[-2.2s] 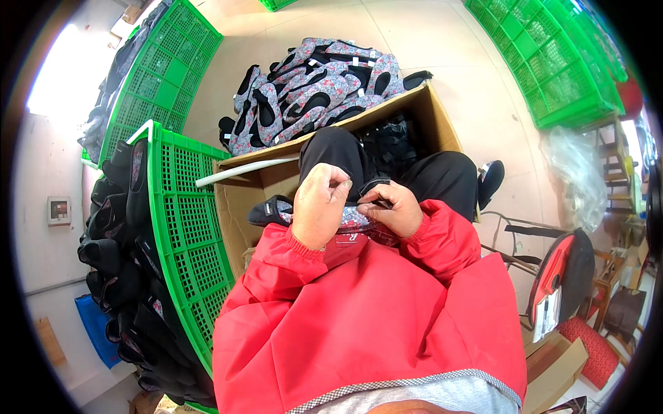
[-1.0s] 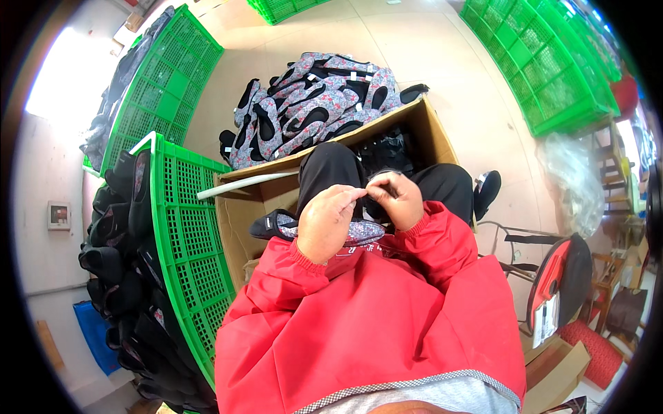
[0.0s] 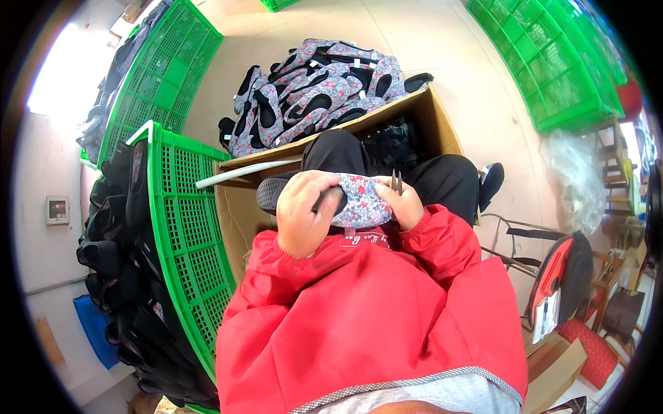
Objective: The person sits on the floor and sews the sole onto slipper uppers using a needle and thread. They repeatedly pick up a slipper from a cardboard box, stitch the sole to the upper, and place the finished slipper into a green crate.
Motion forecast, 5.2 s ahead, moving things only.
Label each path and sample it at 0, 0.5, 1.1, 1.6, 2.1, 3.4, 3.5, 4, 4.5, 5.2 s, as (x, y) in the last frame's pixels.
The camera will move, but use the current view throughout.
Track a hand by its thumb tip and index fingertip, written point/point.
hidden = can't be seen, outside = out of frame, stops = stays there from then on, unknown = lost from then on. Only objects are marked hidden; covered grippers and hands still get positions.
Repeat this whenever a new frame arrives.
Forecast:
black slipper upper with floral lining: (344, 199) (347, 200) (339, 195) (382, 172) (440, 183) (366, 215) (367, 214) (345, 183) (342, 194) (326, 193)
thread snips: (397, 183) (398, 180) (401, 180) (443, 167) hidden hidden hidden (361, 154) (361, 163) (358, 188)
left hand: (338, 193)/(336, 178) (331, 213)/(325, 187) (325, 212)/(317, 180) (381, 210)/(401, 194) (425, 177)/(426, 177) (347, 196)/(336, 203) (347, 195)/(338, 202) (333, 189)/(324, 190) (348, 218)/(332, 216) (304, 198)/(304, 189)
right hand: (376, 189)/(370, 182) (385, 185)/(379, 189) (388, 181)/(379, 187) (441, 166)/(422, 172) (460, 185)/(460, 176) (366, 216)/(369, 205) (364, 210)/(370, 202) (343, 170)/(341, 167) (342, 176)/(341, 170) (338, 194)/(337, 191)

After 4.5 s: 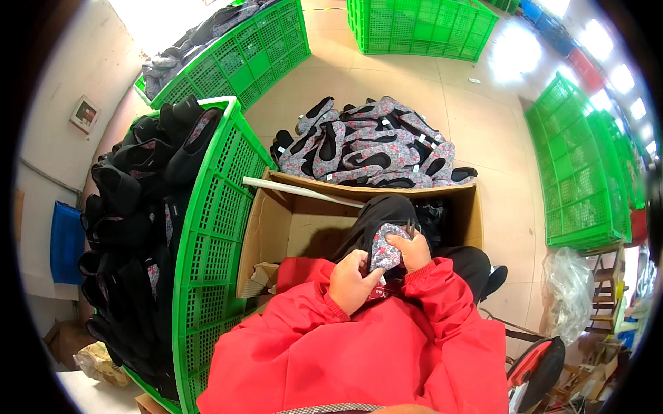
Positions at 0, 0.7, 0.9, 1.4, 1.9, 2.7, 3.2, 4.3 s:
black slipper upper with floral lining: (385, 249) (377, 244) (380, 244) (391, 243) (378, 239) (374, 242) (370, 251) (377, 255)
thread snips: (409, 230) (403, 249) (400, 248) (426, 244) (400, 246) (400, 251) (419, 255) (458, 250)
left hand: (383, 271)/(370, 265) (358, 240)/(364, 233) (376, 256)/(381, 235) (381, 259)/(386, 242) (367, 220)/(365, 215) (352, 219)/(356, 215) (335, 206)/(346, 187) (318, 237)/(324, 227)
right hand: (390, 234)/(389, 229) (386, 248)/(383, 245) (383, 247)/(385, 239) (411, 245)/(420, 232) (394, 256)/(397, 250) (389, 260)/(395, 257) (399, 266)/(407, 264) (441, 248)/(439, 240)

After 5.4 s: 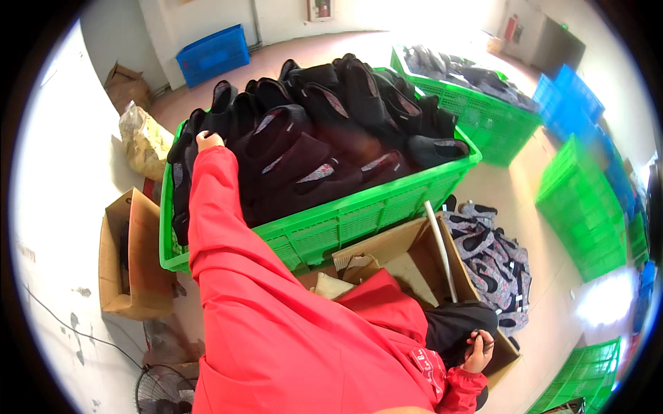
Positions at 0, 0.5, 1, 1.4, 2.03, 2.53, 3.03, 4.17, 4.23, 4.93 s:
thread snips: (485, 348) (475, 353) (482, 398) (472, 399) (474, 399) (474, 399) (483, 373) (447, 351) (452, 349) hidden
black slipper upper with floral lining: hidden hidden hidden hidden (458, 272) (493, 262) (477, 341) (425, 332) (431, 328) (441, 350)
left hand: (211, 138)/(207, 131) (290, 82)/(284, 70) (470, 229)/(478, 225) (454, 288)/(453, 273) (452, 276)/(453, 267) (489, 260)/(487, 255) (464, 343)/(464, 341) (498, 338)/(497, 337) (506, 332)/(505, 331) (491, 341)/(499, 335)
right hand: (481, 336)/(483, 331) (466, 344)/(469, 338) (481, 393)/(485, 387) (476, 393)/(479, 389) (477, 392)/(481, 388) (477, 393)/(479, 389) (478, 365)/(486, 359) (436, 359)/(441, 350) (438, 358)/(440, 350) (444, 356)/(442, 347)

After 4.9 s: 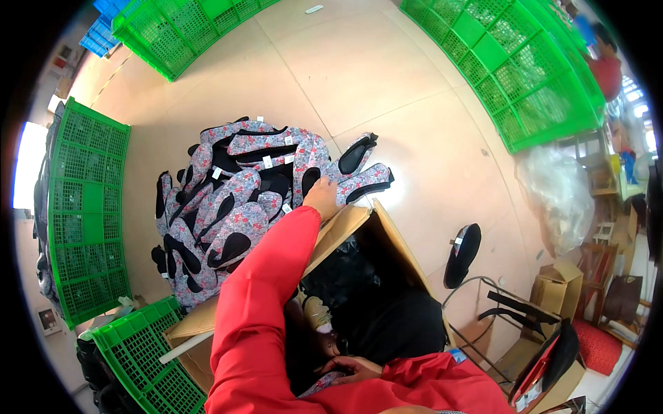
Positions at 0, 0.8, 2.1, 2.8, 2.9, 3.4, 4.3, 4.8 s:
thread snips: hidden hidden (343, 365) (349, 390) (345, 393) (321, 402) (326, 396) (316, 400)
black slipper upper with floral lining: (323, 384) (337, 370) hidden outside outside outside outside outside
pair of floral slipper uppers: (359, 171) (363, 174) (217, 250) (203, 267) stops
left hand: (341, 205)/(335, 183) (348, 198)/(347, 187) (216, 283)/(208, 276) outside outside outside outside/(271, 409) outside
right hand: (332, 383)/(322, 371) (340, 353)/(327, 365) (336, 385)/(327, 375) (333, 404)/(325, 389) (330, 406)/(323, 394) outside/(310, 388) (320, 405)/(313, 391) (306, 409)/(307, 397)

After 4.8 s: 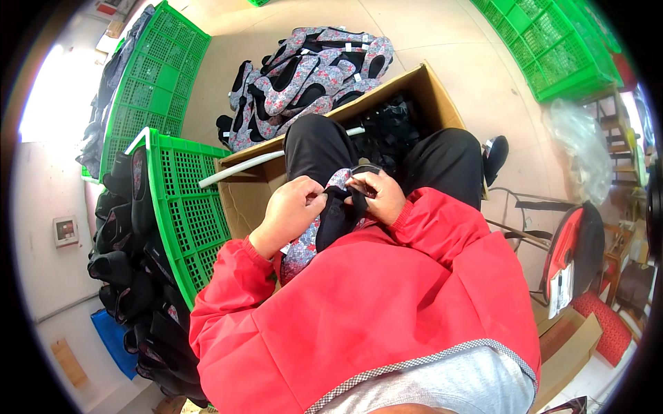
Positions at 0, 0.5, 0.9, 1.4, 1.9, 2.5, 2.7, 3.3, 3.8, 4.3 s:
thread snips: (364, 186) (378, 167) (381, 170) (393, 154) (394, 193) (369, 194) (368, 193) (368, 191) (371, 192) (380, 189)
left hand: (323, 198)/(320, 196) (333, 200)/(338, 181) (348, 189)/(346, 189) (359, 194)/(355, 192) (358, 177)/(358, 179) (360, 174)/(358, 174) (362, 174)/(359, 174) (363, 173)/(362, 174) (364, 173)/(363, 174) (358, 143)/(360, 126)
right hand: (350, 199)/(355, 184) (365, 174)/(362, 179) (365, 180)/(363, 182) (371, 165)/(369, 158) (402, 178)/(390, 185) (372, 194)/(373, 199) (371, 193)/(373, 198) (371, 192)/(373, 196) (373, 190)/(375, 195) (387, 190)/(376, 191)

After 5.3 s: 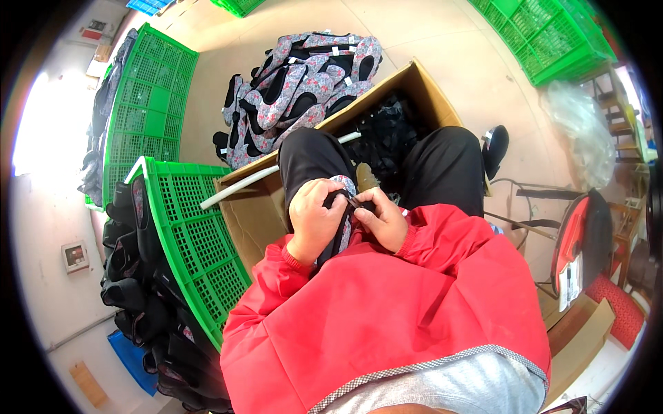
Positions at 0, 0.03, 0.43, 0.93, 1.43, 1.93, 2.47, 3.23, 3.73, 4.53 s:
thread snips: (356, 203) (357, 202) (362, 203) (362, 204) (377, 183) (360, 185) (356, 182) (368, 197) (353, 197) (378, 182)
black slipper upper with floral lining: (339, 218) (339, 218) (343, 218) (344, 218) (343, 212) (342, 210) (344, 208) (347, 231) (350, 240) (335, 211)
left hand: (338, 195)/(337, 190) (338, 194)/(337, 190) (339, 193)/(339, 189) (342, 193)/(341, 189) (338, 200)/(329, 180) (327, 203)/(321, 178) (333, 196)/(331, 177) (346, 221)/(346, 218) (334, 227)/(358, 222) (336, 203)/(313, 181)
right hand: (357, 211)/(357, 203) (357, 211)/(357, 203) (357, 207)/(357, 205) (360, 204)/(359, 203) (370, 185)/(374, 181) (358, 206)/(358, 174) (357, 195)/(356, 173) (372, 222)/(357, 212) (347, 217)/(340, 209) (359, 191)/(361, 185)

